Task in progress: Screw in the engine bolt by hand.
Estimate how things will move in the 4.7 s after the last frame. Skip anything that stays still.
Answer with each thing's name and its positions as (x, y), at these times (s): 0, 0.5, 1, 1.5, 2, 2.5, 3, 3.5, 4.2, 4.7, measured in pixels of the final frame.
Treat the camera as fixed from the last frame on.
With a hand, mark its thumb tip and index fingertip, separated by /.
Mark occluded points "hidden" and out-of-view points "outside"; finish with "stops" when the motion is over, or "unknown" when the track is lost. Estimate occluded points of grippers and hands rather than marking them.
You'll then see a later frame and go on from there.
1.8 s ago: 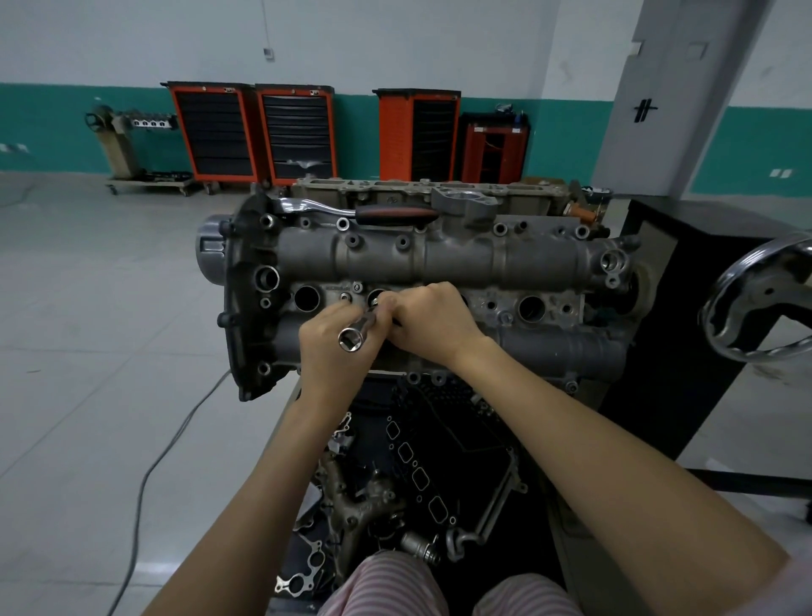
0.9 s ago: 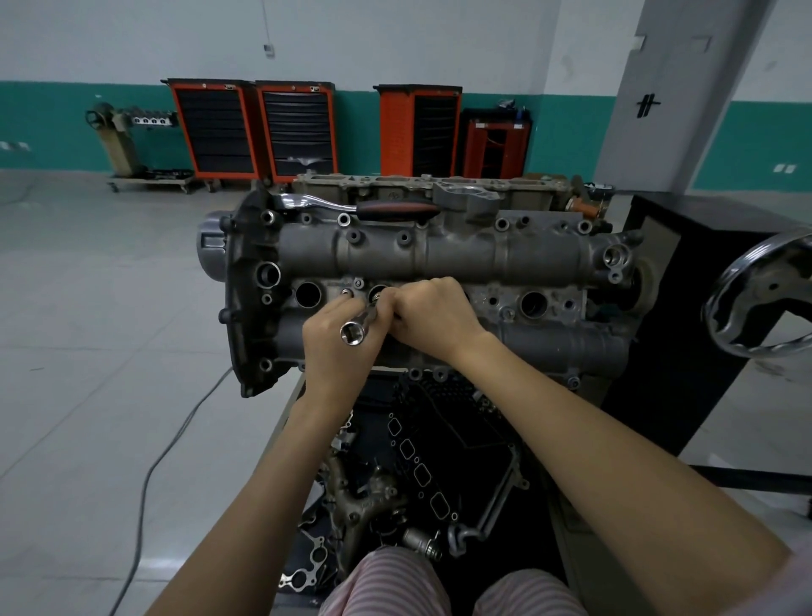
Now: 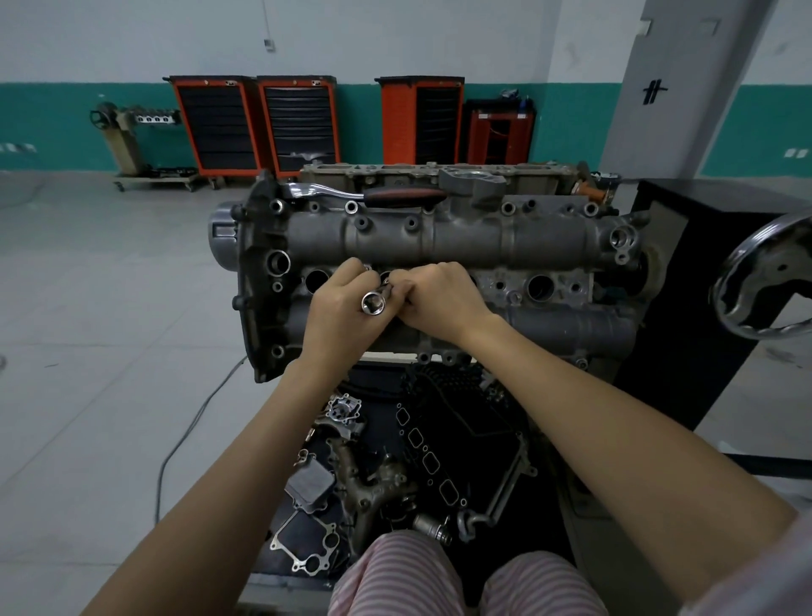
right hand: (395, 285)/(409, 295) (397, 290)/(409, 296) (392, 290)/(401, 290) (390, 296)/(398, 274) (397, 294)/(407, 293) (400, 301)/(408, 292) (389, 288)/(400, 276) (395, 291)/(404, 290) (399, 295)/(407, 293) (394, 294)/(401, 285)

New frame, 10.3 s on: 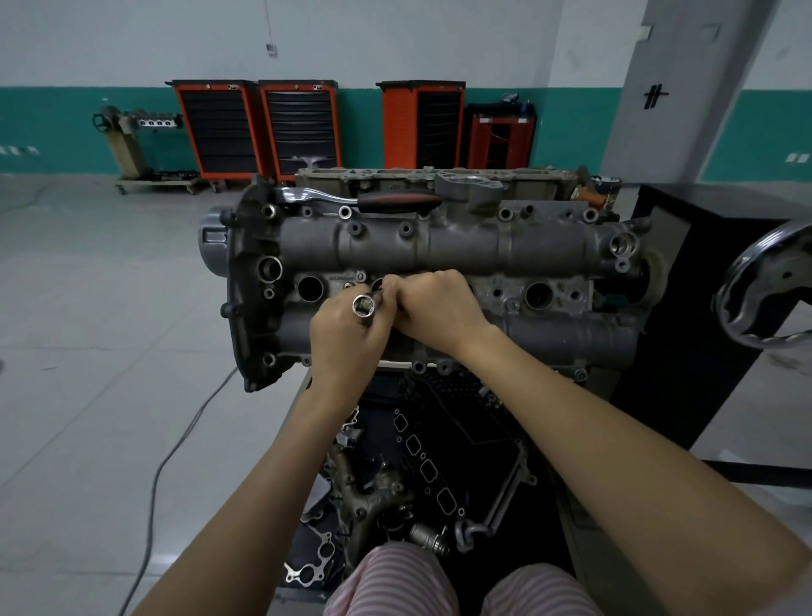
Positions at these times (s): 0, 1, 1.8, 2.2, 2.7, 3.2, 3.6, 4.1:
right hand: (387, 302)/(400, 297) (391, 300)/(398, 295) (389, 295)/(395, 290) (393, 296)/(406, 297) (389, 299)/(399, 297) (383, 294)/(391, 281) (384, 295)/(395, 287) (387, 303)/(401, 303)

